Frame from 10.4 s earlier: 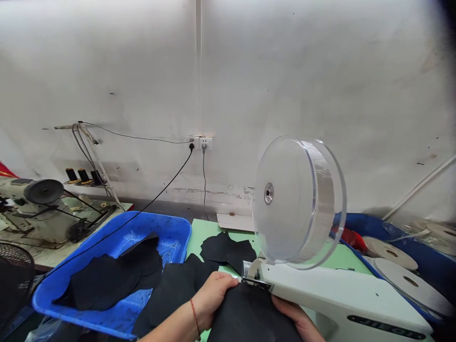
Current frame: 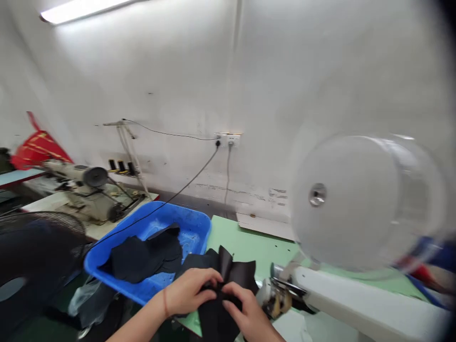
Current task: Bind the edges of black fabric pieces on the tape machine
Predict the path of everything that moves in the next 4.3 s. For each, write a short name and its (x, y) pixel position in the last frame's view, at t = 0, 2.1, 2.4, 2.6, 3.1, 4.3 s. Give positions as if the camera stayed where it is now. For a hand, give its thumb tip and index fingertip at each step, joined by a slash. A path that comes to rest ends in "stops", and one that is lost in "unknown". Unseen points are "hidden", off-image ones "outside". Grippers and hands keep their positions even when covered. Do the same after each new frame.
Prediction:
black fabric piece: (218, 315) (237, 337) outside outside outside outside
left hand: (211, 298)/(221, 285) outside/(225, 338) (243, 333)/(245, 333) outside outside (263, 340)/outside

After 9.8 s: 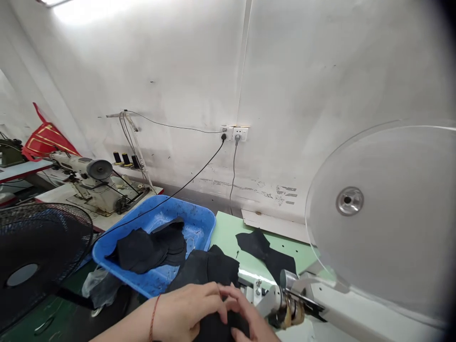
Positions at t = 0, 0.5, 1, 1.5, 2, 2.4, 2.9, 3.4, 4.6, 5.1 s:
black fabric piece: (222, 326) outside outside outside outside outside outside outside hidden (300, 334)
left hand: (191, 321)/(227, 322) outside outside outside outside outside outside (291, 311)/(273, 318) unknown
right hand: (236, 337)/(219, 302) outside/(235, 329) outside outside outside outside outside outside/(349, 339) unknown

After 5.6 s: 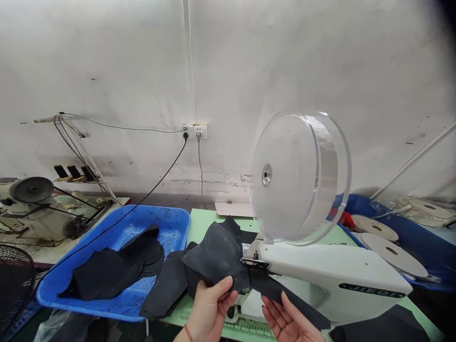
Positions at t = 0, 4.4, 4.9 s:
black fabric piece: (244, 269) (222, 236) (222, 236)
left hand: (229, 274)/(221, 266) (227, 318)/(228, 318) (228, 323)/(228, 318)

